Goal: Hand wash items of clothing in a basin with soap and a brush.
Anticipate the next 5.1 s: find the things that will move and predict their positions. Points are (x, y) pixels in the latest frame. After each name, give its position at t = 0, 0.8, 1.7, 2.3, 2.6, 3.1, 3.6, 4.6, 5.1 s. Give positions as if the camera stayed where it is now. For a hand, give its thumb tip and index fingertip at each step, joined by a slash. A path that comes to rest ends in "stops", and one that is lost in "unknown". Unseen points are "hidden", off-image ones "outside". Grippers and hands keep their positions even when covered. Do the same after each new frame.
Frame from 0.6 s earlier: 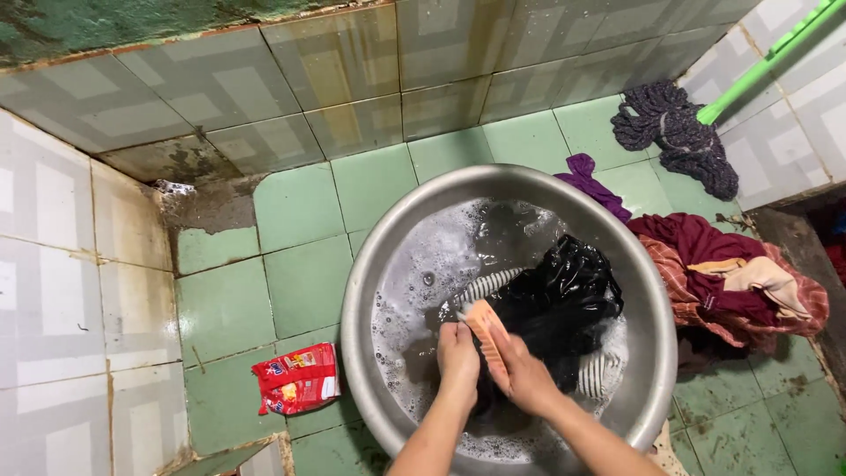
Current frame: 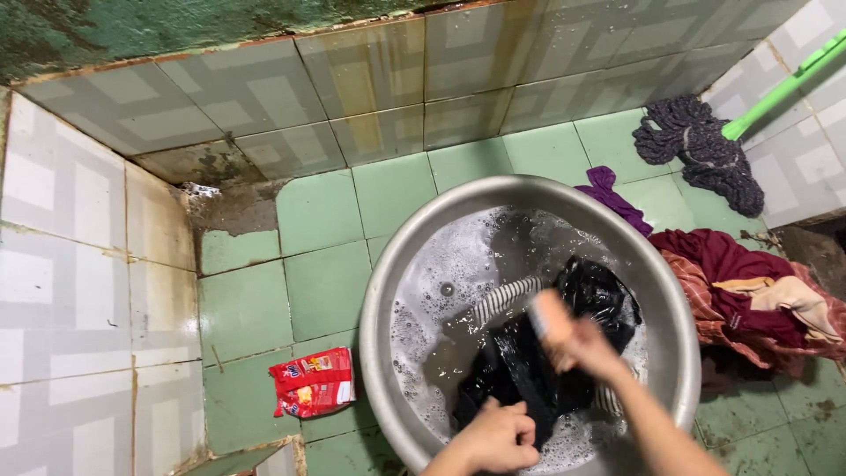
black garment: (542, 350) (526, 329) (497, 337) (571, 288) (575, 298) (581, 296) (538, 305) (527, 309) (564, 312)
orange scrub brush: (551, 324) (645, 339) (569, 339) (750, 270) (746, 266) (733, 282) (528, 338) (615, 299) hidden
left hand: (528, 449)/(521, 443) (456, 402)/(442, 400) (475, 327)/(445, 339) (471, 280)/(469, 281) (461, 281)/(465, 270) (503, 320)/(497, 302) (491, 330)/(500, 344) (553, 304)/(561, 284) (554, 335)/(561, 309)
right hand: (560, 341)/(561, 330) (659, 365)/(644, 339) (581, 363)/(572, 337) (756, 304)/(741, 266) (741, 299)/(735, 261) (720, 329)/(735, 290) (538, 369)/(537, 329) (605, 355)/(607, 315) (641, 323)/(636, 291)

